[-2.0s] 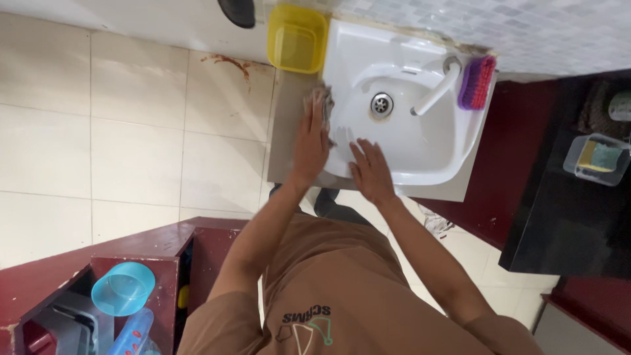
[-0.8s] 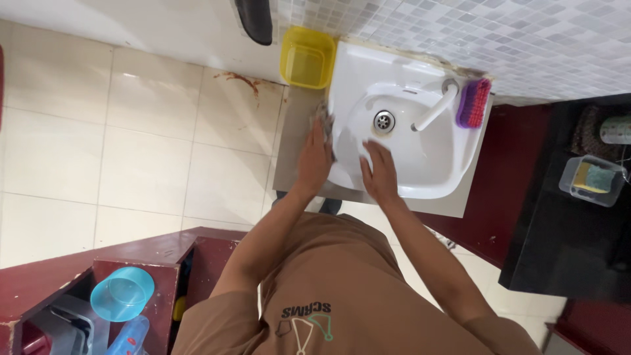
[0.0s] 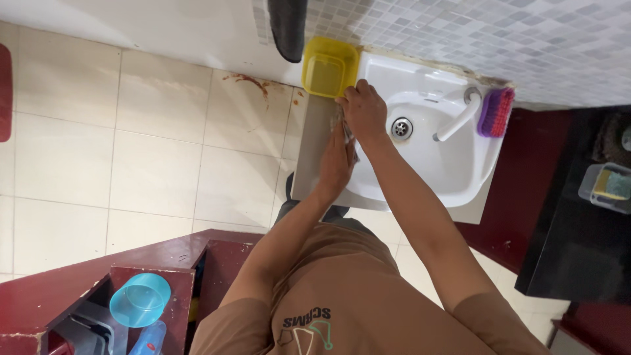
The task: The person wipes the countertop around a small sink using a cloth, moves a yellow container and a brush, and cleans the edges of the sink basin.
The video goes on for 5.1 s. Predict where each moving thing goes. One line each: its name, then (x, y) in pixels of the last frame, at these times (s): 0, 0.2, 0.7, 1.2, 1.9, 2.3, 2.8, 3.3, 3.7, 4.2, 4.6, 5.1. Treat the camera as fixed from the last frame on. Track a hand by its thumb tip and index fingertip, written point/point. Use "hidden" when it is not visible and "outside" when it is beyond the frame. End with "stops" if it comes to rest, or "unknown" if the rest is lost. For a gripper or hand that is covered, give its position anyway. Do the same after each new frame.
grey checked cloth: (341, 123) (343, 123) (348, 127) (352, 137) (343, 137) (328, 181) (325, 139) (339, 156) (325, 149) (344, 126) (340, 143) (357, 127)
left hand: (352, 143)/(342, 122) (351, 137)/(338, 115) (349, 144)/(341, 120) (350, 159)/(344, 129) (340, 156)/(335, 131) (336, 187)/(316, 175) (330, 145)/(320, 132) (336, 179)/(334, 154) (330, 155)/(318, 148) (347, 147)/(335, 123) (349, 150)/(334, 151) (356, 154)/(349, 124)
right hand: (337, 101)/(348, 99) (339, 99)/(348, 86) (361, 183)/(367, 163) (359, 184)/(363, 167) (381, 201)/(384, 182) (387, 202)/(393, 186) (387, 202)/(392, 187) (387, 204)/(390, 190) (388, 203)/(391, 189) (382, 195)/(384, 183) (384, 189)/(387, 178) (381, 180)/(383, 171)

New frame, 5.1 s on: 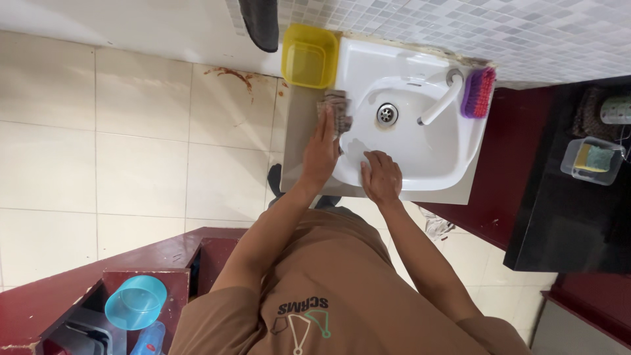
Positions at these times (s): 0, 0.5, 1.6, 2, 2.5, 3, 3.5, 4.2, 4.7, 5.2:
grey checked cloth: (336, 111) (332, 116) (335, 114) (330, 114) (332, 120) (326, 118) (337, 109) (332, 113) (333, 138) (332, 134)
left hand: (337, 138)/(327, 109) (340, 140)/(328, 118) (335, 144)/(334, 114) (342, 130)/(327, 117) (337, 144)/(324, 116) (337, 128)/(323, 122) (338, 134)/(332, 104) (337, 132)/(329, 112) (345, 163)/(333, 141) (338, 146)/(324, 129)

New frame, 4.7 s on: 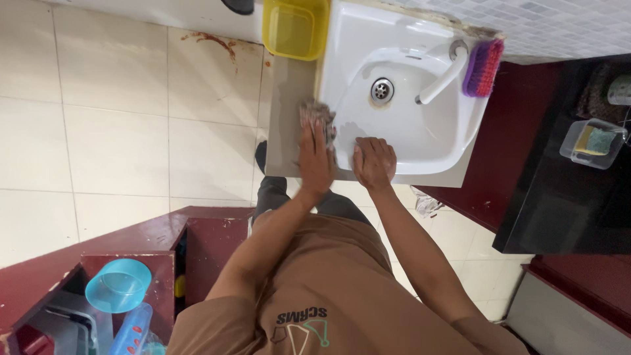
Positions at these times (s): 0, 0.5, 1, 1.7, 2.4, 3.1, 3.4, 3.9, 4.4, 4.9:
grey checked cloth: (317, 118) (316, 114) (293, 126) (307, 147) (300, 145) (296, 82) (290, 92) (307, 83) (318, 74) (302, 89)
left hand: (331, 146)/(317, 122) (323, 127)/(308, 108) (302, 139)/(282, 122) (336, 155)/(313, 150) (316, 150)/(289, 147) (300, 98)/(286, 73) (297, 106)/(283, 92) (317, 101)/(307, 88) (318, 106)/(315, 71) (310, 108)/(293, 83)
right hand: (357, 147)/(358, 141) (355, 149)/(358, 139) (359, 157)/(359, 145) (358, 159)/(359, 149) (358, 157)/(359, 148) (358, 155)/(358, 146) (358, 150)/(358, 141) (336, 145)/(339, 133) (335, 139)/(339, 132) (332, 139)/(336, 130)

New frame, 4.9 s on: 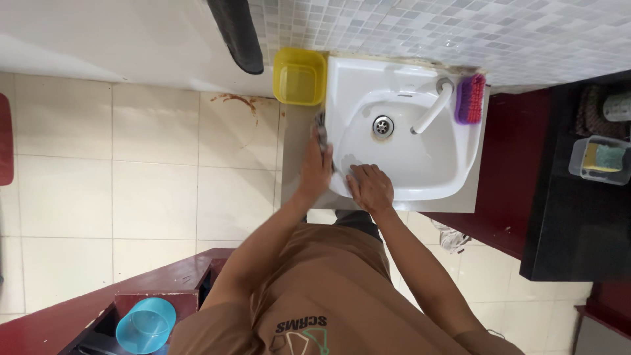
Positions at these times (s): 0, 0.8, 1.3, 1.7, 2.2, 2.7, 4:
grey checked cloth: (321, 134) (328, 147) (321, 150) (293, 149) (304, 133) (302, 135) (303, 162)
left hand: (329, 149)/(314, 130) (334, 165)/(319, 138) (332, 172)/(319, 154) (290, 173)/(280, 147) (319, 168)/(315, 141) (322, 161)/(318, 140) (316, 189)/(310, 165)

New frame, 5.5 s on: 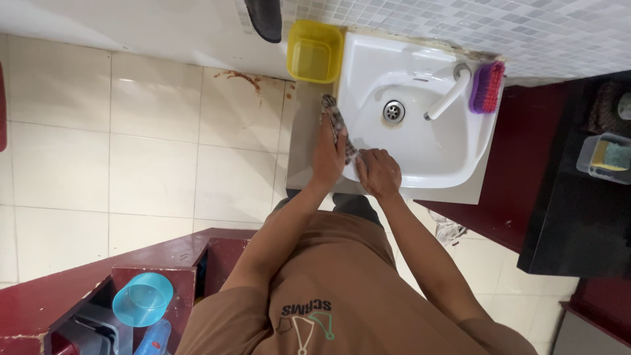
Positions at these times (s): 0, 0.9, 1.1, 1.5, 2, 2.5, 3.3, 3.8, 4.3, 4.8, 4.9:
grey checked cloth: (336, 121) (334, 125) (342, 108) (337, 110) (342, 117) (336, 112) (346, 100) (337, 137) (344, 104) (334, 125) (336, 124)
left hand: (343, 129)/(326, 110) (343, 143)/(328, 120) (345, 139)/(345, 109) (344, 125)/(329, 98) (340, 147)/(345, 117) (345, 127)/(327, 104) (345, 135)/(351, 101) (344, 162)/(342, 136) (344, 135)/(346, 103) (342, 138)/(326, 118) (342, 138)/(328, 112)

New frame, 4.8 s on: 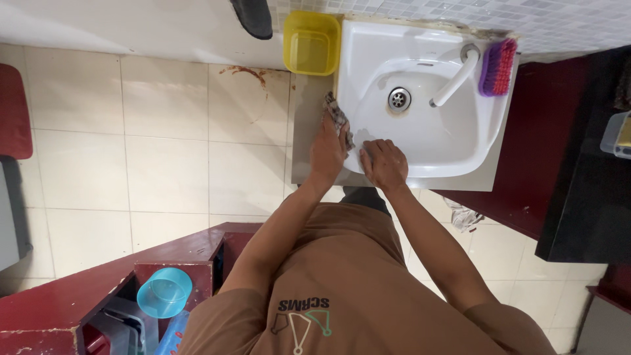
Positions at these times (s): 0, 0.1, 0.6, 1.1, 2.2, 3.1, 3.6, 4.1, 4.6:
grey checked cloth: (337, 116) (339, 116) (346, 92) (340, 120) (343, 105) (341, 109) (338, 115) (348, 89) (340, 111)
left hand: (345, 129)/(329, 110) (345, 129)/(330, 104) (344, 120)/(350, 89) (344, 145)/(336, 111) (350, 139)/(356, 115) (346, 129)/(334, 103) (345, 128)/(329, 105) (352, 118)/(357, 89) (348, 128)/(335, 101)
right hand: (362, 151)/(366, 145) (363, 151)/(366, 148) (365, 149)/(367, 142) (321, 70)/(329, 60) (358, 153)/(358, 146) stops

